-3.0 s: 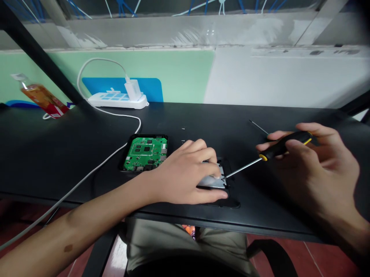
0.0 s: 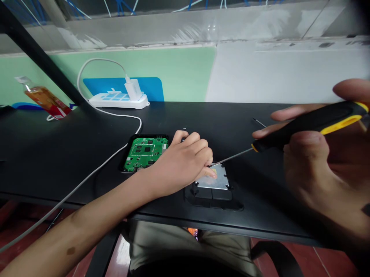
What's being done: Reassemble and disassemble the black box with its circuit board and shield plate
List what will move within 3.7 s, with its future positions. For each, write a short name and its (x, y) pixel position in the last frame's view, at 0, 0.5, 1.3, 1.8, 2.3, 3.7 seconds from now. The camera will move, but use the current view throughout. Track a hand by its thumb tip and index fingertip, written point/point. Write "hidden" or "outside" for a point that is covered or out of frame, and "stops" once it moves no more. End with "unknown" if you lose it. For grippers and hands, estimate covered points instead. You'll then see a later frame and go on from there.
black and yellow screwdriver: hidden hidden (284, 135) (279, 138) (292, 144) hidden
left hand: (219, 173)/(203, 165) (221, 176)/(204, 162) (208, 181)/(213, 186) (209, 184)/(220, 191) (209, 185)/(221, 191) (215, 183)/(221, 175)

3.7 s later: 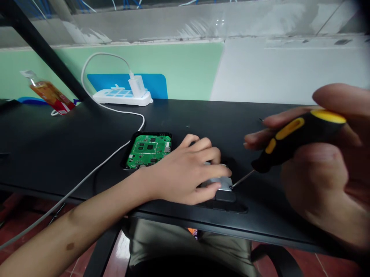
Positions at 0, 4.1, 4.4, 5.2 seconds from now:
black and yellow screwdriver: hidden (296, 150) (293, 152) (288, 149)
left hand: (219, 184)/(225, 176) (210, 214)/(222, 160) stops

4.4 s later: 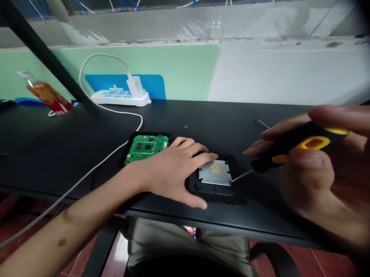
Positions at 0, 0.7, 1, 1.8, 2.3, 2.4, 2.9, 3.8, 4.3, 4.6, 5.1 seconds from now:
black and yellow screwdriver: (283, 148) (279, 147) (281, 145) (242, 122) (225, 127) (225, 128) (238, 127) (234, 134) stops
small black screw: hidden hidden hidden (186, 139) (184, 140) (184, 141) (198, 157) (205, 168) stops
left hand: (207, 211)/(219, 158) (207, 210)/(219, 158) (205, 210)/(217, 159) (180, 133)/(185, 124) (166, 132)/(178, 128) (166, 133)/(178, 128) (170, 136)/(183, 136) (174, 141)/(186, 141) (182, 161)/(194, 169) (184, 165)/(200, 174) (184, 165)/(200, 174)
right hand: (301, 155)/(312, 98) (259, 156)/(316, 105) (259, 153)/(306, 104) (240, 122)/(273, 108) (222, 132)/(250, 118) (221, 134)/(248, 118) (240, 122)/(258, 104) (236, 123)/(243, 109) (237, 123)/(244, 109) (237, 123)/(245, 107) (237, 123)/(247, 106)

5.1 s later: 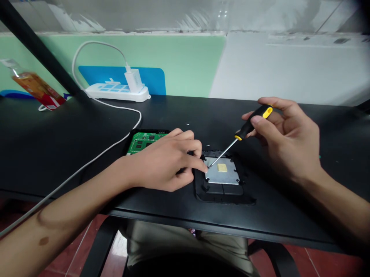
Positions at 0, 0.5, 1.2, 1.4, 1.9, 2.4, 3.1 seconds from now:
black and yellow screwdriver: (245, 131) (249, 130) (256, 127) (258, 125) (245, 126) (247, 123) hidden
left hand: (188, 164)/(204, 174) (189, 165)/(204, 174) (190, 165)/(203, 174) (190, 165)/(203, 173) (192, 166)/(201, 171) (206, 222)/(217, 160) (206, 214)/(217, 155)
right hand: (245, 120)/(257, 102) (251, 122)/(267, 99) (262, 126)/(289, 86) (264, 129)/(292, 79) unknown

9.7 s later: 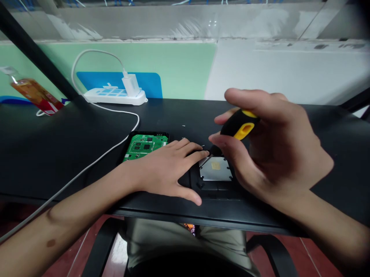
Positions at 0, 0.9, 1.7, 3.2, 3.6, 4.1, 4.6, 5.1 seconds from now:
black and yellow screwdriver: (232, 131) (247, 129) (241, 136) hidden (263, 134) stops
green circuit board: (145, 146) (145, 146) (148, 151) (203, 162) (203, 163) (201, 163) (202, 163) (205, 159)
black box shell: (144, 145) (144, 145) (147, 153) (204, 163) (204, 165) (202, 165) (202, 166) (202, 168)
left hand: (202, 205)/(210, 154) (200, 207)/(208, 153) (145, 179)/(153, 131) (196, 195)/(200, 136) (190, 197)/(197, 136) (190, 195)/(196, 138) (190, 195)/(193, 136) (191, 196)/(194, 135)
right hand: (213, 140)/(223, 87) (236, 128)/(237, 119) (232, 133)/(233, 126) (222, 143)/(219, 127) (218, 183)/(210, 152) (222, 194)/(213, 159) (223, 195)/(213, 159) (222, 193)/(217, 156)

